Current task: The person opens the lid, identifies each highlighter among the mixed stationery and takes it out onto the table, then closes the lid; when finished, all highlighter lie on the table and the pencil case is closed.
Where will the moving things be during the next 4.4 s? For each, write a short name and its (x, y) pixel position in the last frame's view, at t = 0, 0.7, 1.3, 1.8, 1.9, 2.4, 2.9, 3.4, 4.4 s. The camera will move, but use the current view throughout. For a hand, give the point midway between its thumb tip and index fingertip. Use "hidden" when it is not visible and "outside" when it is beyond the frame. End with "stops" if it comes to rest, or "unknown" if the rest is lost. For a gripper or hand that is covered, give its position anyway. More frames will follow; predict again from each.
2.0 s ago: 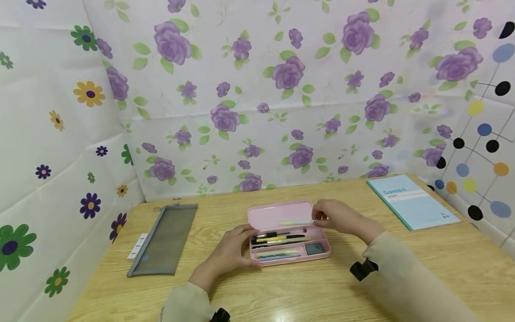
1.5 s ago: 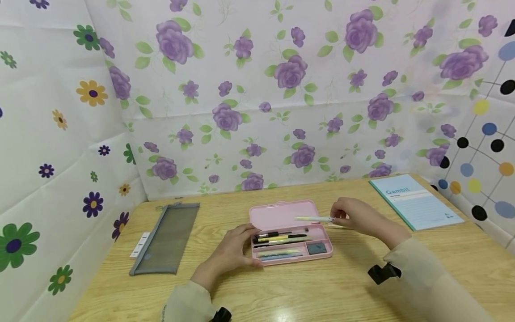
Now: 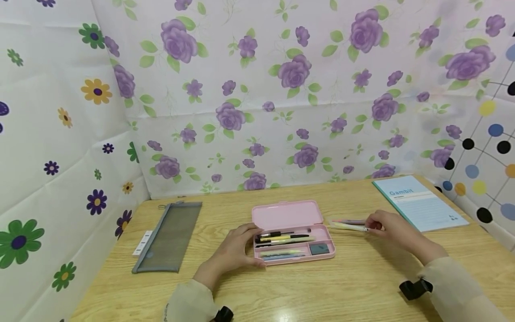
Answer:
right hand: (361, 229) (361, 232) (361, 233) (361, 234) (361, 233) (358, 225) (347, 219) (328, 220) (305, 235)

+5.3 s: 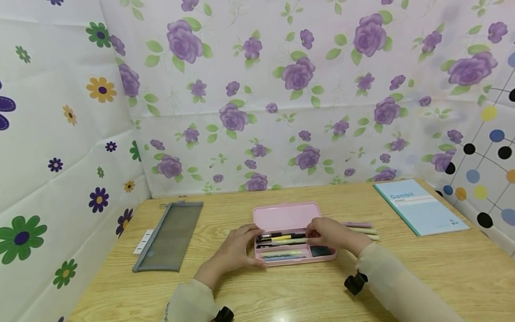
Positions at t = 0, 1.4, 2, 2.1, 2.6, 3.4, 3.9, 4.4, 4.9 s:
pale yellow highlighter: (294, 241) (295, 237) (310, 227) (314, 225) (330, 223) (349, 230) (354, 237) (356, 239) (356, 240)
right hand: (303, 240) (308, 235) (322, 226) (325, 225) (341, 223) (359, 232) (363, 238) stops

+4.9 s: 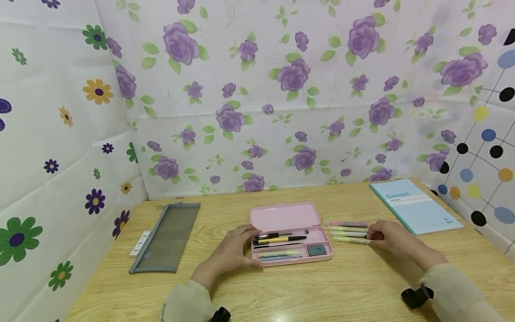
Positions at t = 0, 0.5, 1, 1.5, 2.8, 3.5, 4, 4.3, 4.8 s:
right hand: (362, 240) (362, 241) (363, 242) (362, 234) (317, 227) (300, 242) (292, 252) (291, 254) (288, 255)

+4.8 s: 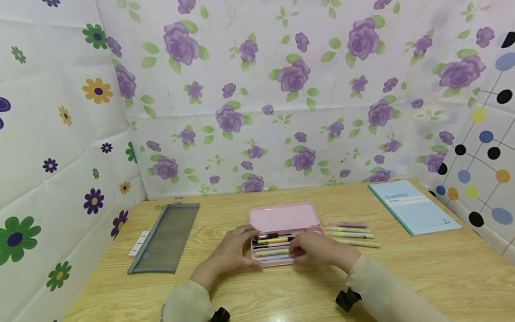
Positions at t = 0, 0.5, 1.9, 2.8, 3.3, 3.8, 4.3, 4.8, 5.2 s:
blue highlighter: (279, 259) (279, 259) (292, 246) (321, 233) (335, 236) (344, 242) (350, 244) stops
right hand: (288, 256) (288, 257) (300, 245) (330, 234) (343, 237) (351, 244) (360, 246) stops

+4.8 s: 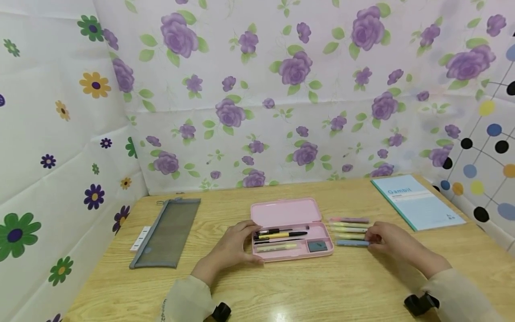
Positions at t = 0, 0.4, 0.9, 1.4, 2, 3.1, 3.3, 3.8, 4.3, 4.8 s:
blue highlighter: (354, 242) (355, 242) (356, 242) (357, 243) (368, 247) stops
right hand: (360, 244) (361, 245) (361, 245) (362, 240) (350, 228) (311, 228) (304, 232) (292, 239) (289, 243) (288, 248)

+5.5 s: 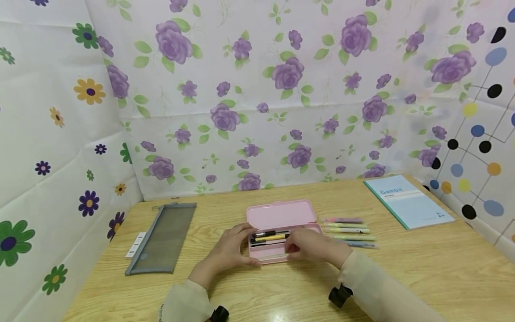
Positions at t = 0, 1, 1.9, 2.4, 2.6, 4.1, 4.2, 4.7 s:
pale green highlighter: (274, 256) (273, 256) (276, 256) (284, 249) (289, 243) (336, 236) (339, 237) (351, 245)
right hand: (284, 252) (282, 253) (286, 252) (292, 246) (296, 241) (344, 239) (347, 240) (356, 247)

